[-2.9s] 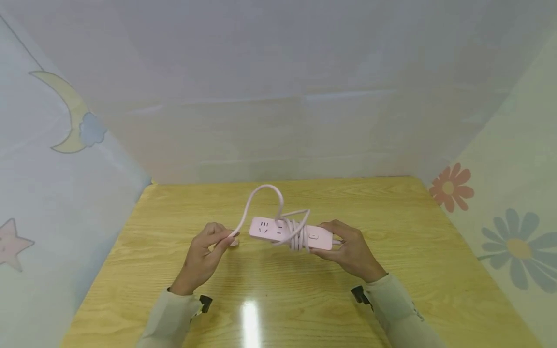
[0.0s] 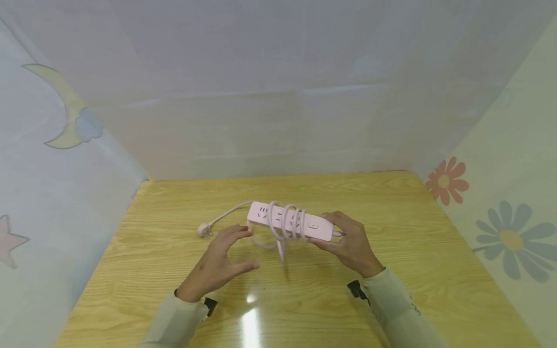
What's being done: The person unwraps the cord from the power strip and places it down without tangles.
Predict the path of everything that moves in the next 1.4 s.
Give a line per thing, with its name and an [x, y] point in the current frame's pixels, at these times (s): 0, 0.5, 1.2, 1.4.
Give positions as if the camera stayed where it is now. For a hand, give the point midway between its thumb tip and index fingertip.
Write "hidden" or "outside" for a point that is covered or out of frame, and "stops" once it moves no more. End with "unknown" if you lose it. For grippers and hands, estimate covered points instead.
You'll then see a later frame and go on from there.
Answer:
left hand: [261, 251] [286, 260] [272, 252] [267, 248]

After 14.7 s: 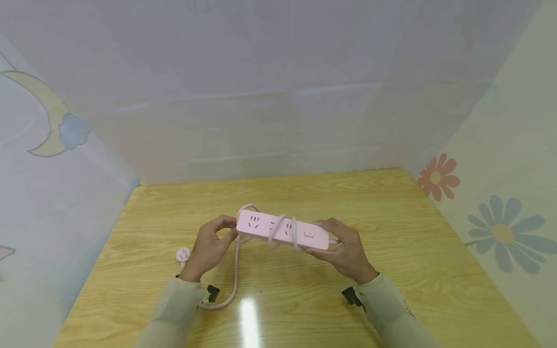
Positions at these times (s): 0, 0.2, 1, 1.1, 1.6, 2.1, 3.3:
pink power strip with cord: [283, 230] [283, 233] [279, 241] [279, 241] [280, 240] [280, 238] [289, 223]
left hand: [245, 229] [241, 226] [233, 217] [232, 217] [228, 221] [227, 226] [234, 249]
right hand: [315, 239] [313, 241] [312, 250] [311, 250] [309, 248] [308, 247] [318, 236]

